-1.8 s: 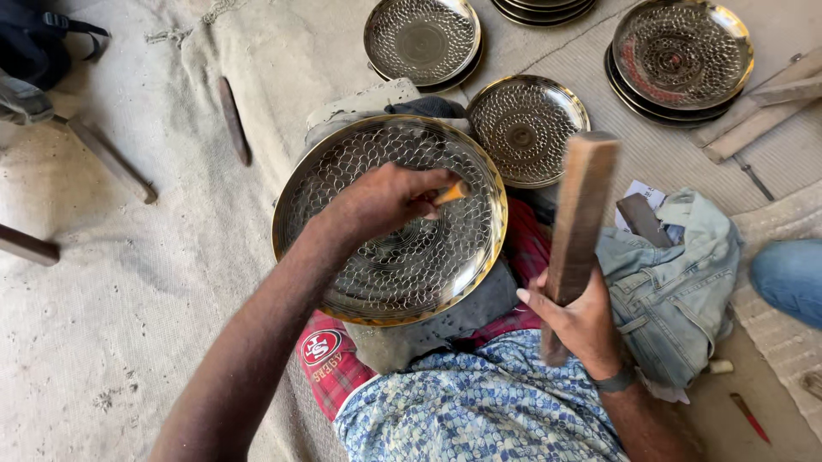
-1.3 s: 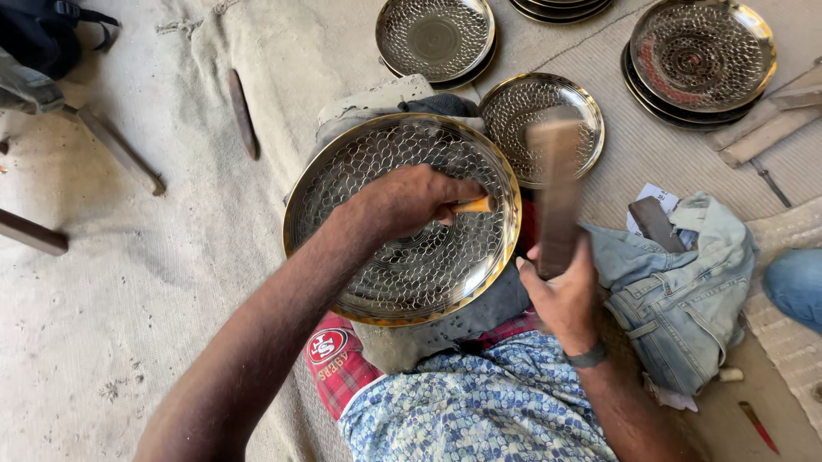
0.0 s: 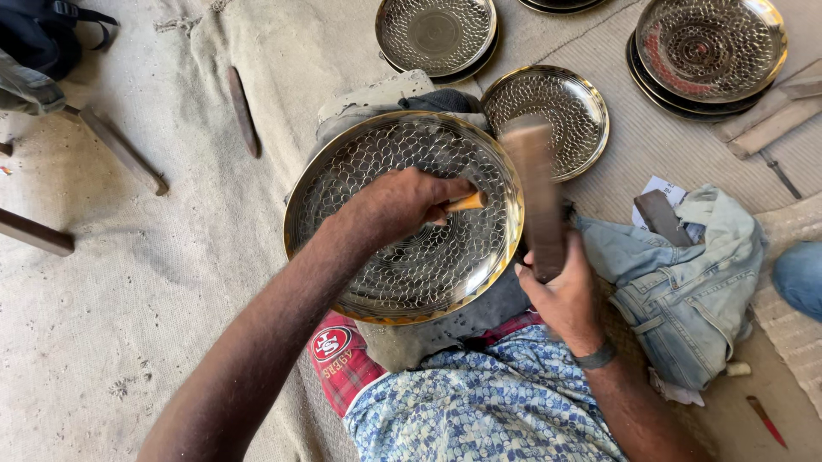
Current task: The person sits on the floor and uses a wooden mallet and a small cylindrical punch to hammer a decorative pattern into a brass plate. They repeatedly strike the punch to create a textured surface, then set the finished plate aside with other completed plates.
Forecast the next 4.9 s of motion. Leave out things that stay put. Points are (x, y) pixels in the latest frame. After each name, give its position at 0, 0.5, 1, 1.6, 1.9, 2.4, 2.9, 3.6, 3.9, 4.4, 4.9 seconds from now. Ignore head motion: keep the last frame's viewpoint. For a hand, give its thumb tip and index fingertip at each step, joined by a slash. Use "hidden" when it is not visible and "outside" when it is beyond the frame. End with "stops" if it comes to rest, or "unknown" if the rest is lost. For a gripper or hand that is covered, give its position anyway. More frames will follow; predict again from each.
wooden mallet stick: (542, 221) (563, 218) (562, 224) (544, 231) (561, 231) (506, 241) (509, 235) (501, 240) (555, 215) (543, 180) (546, 197)
small orange cylindrical punch: (460, 203) (459, 205) (441, 199) (449, 217) (448, 220) (442, 222) (439, 216) (438, 219) (420, 169) (424, 175) (423, 178)
left hand: (450, 212)/(476, 194) (444, 218)/(472, 196) (438, 215)/(448, 192) (434, 226)/(465, 207) (427, 227)/(455, 213) (427, 228)/(460, 209) (426, 228)/(454, 208) (420, 223)/(444, 208) (430, 191)/(420, 160) (426, 195)/(426, 156) (423, 193)/(424, 169)
right hand: (521, 266)/(544, 238) (514, 268)/(540, 234) (522, 272)/(547, 243) (520, 270)/(541, 246) (511, 273)/(537, 241) (512, 278)/(534, 238) (512, 272)/(535, 241) (506, 281)/(524, 242) (529, 263)/(555, 224) (555, 215)/(575, 155) (548, 241)/(564, 180)

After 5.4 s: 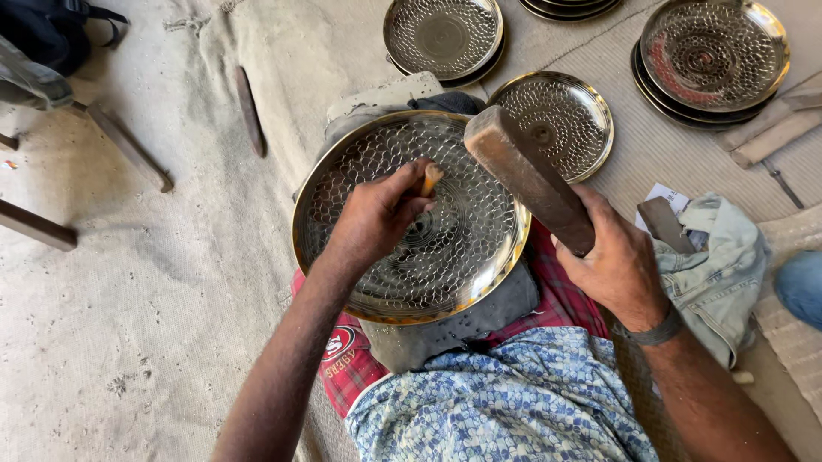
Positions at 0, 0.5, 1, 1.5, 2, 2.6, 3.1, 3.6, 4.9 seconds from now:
wooden mallet stick: (552, 203) (544, 191) (572, 189) (540, 224) (568, 201) (547, 219) (548, 221) (537, 216) (488, 183)
small orange cylindrical punch: (428, 184) (435, 187) (435, 186) (421, 197) (429, 206) (430, 210) (417, 214) (428, 213) (366, 233)
left hand: (432, 206)/(428, 171) (434, 205)/(437, 176) (433, 206)/(438, 175) (425, 216)/(421, 177) (429, 224)/(431, 189) (430, 229)/(435, 197) (420, 229)/(415, 194) (431, 230)/(436, 207) (385, 219)/(357, 204)
right hand: (559, 237)/(578, 180) (560, 223)/(571, 161) (553, 240)/(567, 182) (550, 258)/(560, 196) (550, 238)/(561, 188) (543, 256)/(556, 200) (545, 260)/(561, 204) (546, 247)/(554, 195) (513, 194)/(478, 137)

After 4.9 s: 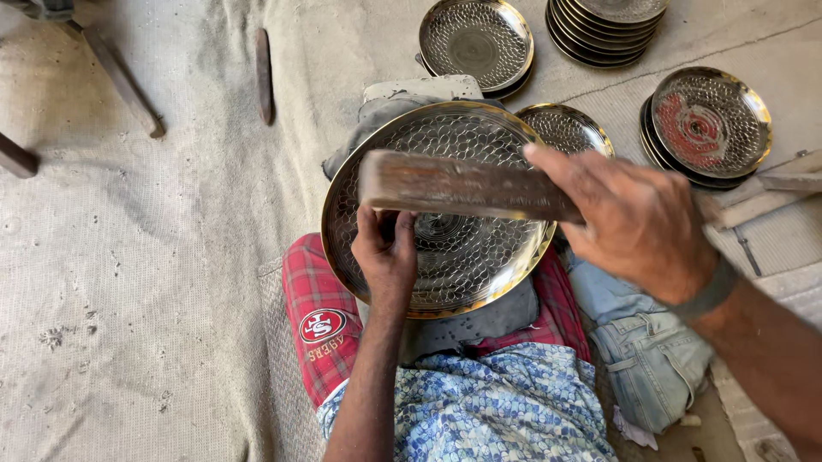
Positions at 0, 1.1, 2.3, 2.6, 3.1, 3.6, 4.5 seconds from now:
wooden mallet stick: (533, 194) (553, 198) (518, 213) (560, 185) (533, 196) (620, 230) (563, 212)
small orange cylindrical punch: (387, 221) (389, 221) (389, 252) (382, 220) (399, 234) (401, 237) (407, 242)
left hand: (408, 211)/(385, 190) (413, 217)/(390, 201) (411, 221)/(397, 214) (413, 220)/(390, 209) (422, 231)/(402, 218) (426, 232)/(415, 225) (431, 229)/(411, 218)
right hand: (550, 210)/(539, 146) (575, 200)/(531, 152) (531, 216)/(483, 168) (572, 201)/(540, 141) (543, 214)/(525, 160) (558, 228)/(522, 192) (575, 230)/(571, 167)

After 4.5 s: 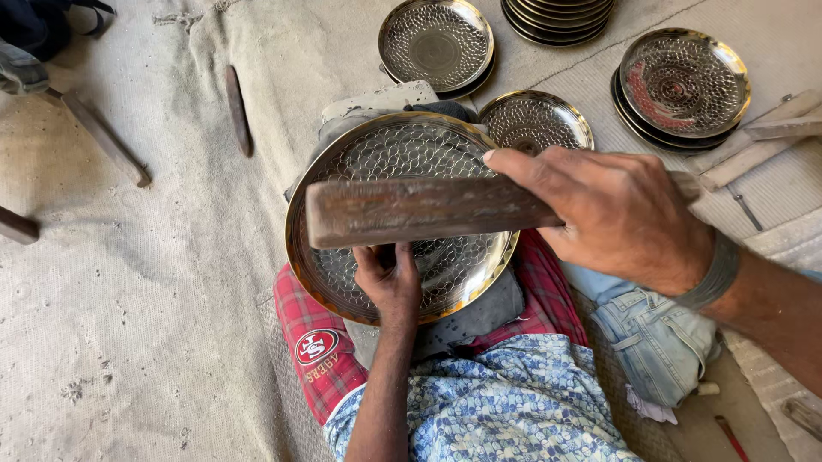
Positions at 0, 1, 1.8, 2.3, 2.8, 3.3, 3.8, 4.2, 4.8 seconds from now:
wooden mallet stick: (507, 203) (538, 205) (578, 195) (546, 209) (562, 210) (543, 239) (580, 234) (575, 255) (563, 260)
small orange cylindrical punch: (381, 252) (345, 230) (400, 207) (436, 196) (436, 201) (454, 210) (456, 218) (461, 225) (451, 202)
left hand: (404, 235)/(382, 227) (382, 226)/(357, 217) (418, 211)/(400, 185) (439, 216)/(436, 185) (441, 220)/(437, 190) (448, 228)/(457, 203) (449, 237)/(459, 211) (451, 234)/(477, 213) (445, 206)/(456, 200)
right hand: (527, 218)/(502, 158) (566, 229)/(549, 167) (567, 207)/(551, 150) (565, 249)/(568, 181) (558, 256)/(567, 192) (550, 271)/(567, 221) (548, 274)/(571, 235) (547, 277)/(568, 242) (554, 283)/(578, 245)

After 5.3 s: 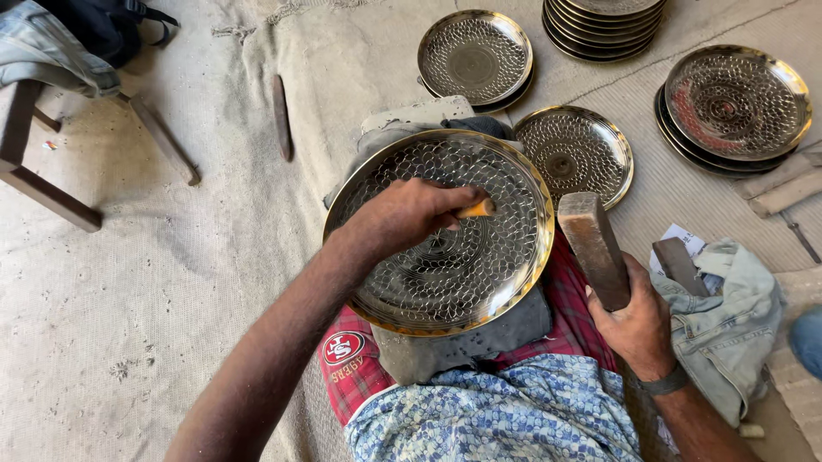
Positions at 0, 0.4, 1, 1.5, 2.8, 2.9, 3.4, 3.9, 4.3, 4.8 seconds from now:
wooden mallet stick: (602, 267) (574, 247) (581, 228) (565, 228) (550, 190) (564, 212) (525, 205) (564, 216) (568, 226) (504, 248)
small orange cylindrical punch: (473, 209) (486, 217) (461, 206) (457, 208) (419, 217) (416, 225) (402, 236) hidden hidden hidden
left hand: (459, 221)/(485, 194) (467, 225)/(496, 206) (453, 227)/(465, 197) (451, 231)/(462, 195) (426, 234)/(415, 204) (426, 235)/(413, 209) (419, 242)/(408, 232) (417, 251)/(403, 240) (419, 258)/(403, 250) (423, 266)/(410, 263)
right hand: (590, 290)/(621, 252) (579, 264)/(603, 226) (581, 265)/(600, 214) (580, 266)/(594, 208) (562, 233)/(541, 171) (569, 231)/(543, 173) (544, 218)/(508, 174) (533, 229)/(483, 187) (527, 228)/(473, 200) (491, 244)/(442, 221)

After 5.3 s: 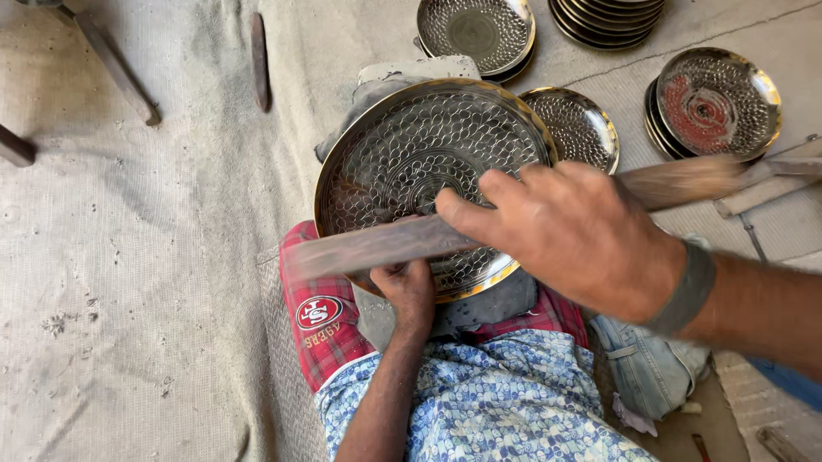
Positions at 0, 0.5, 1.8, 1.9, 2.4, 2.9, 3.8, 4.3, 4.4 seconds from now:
wooden mallet stick: (520, 218) (569, 230) (556, 160) (600, 170) (576, 162) (589, 163) (594, 190) (582, 247) (589, 243)
small orange cylindrical punch: hidden hidden hidden hidden (395, 199) (395, 182) (394, 144) (483, 170) (486, 174)
left hand: (421, 241)/(408, 226) (427, 241)/(406, 231) (410, 196)/(401, 190) (411, 199)/(395, 188) (417, 190)/(401, 175) (425, 189)/(412, 176) (426, 158)/(411, 135) (466, 180)/(497, 162) (467, 176)/(502, 163)
right hand: (496, 221)/(452, 195) (481, 236)/(439, 210) (544, 152)/(497, 115) (546, 163)/(492, 124) (577, 157)/(533, 113) (576, 172)/(542, 111) (598, 239)/(621, 170) (572, 270)/(606, 232) (572, 264)/(608, 230)

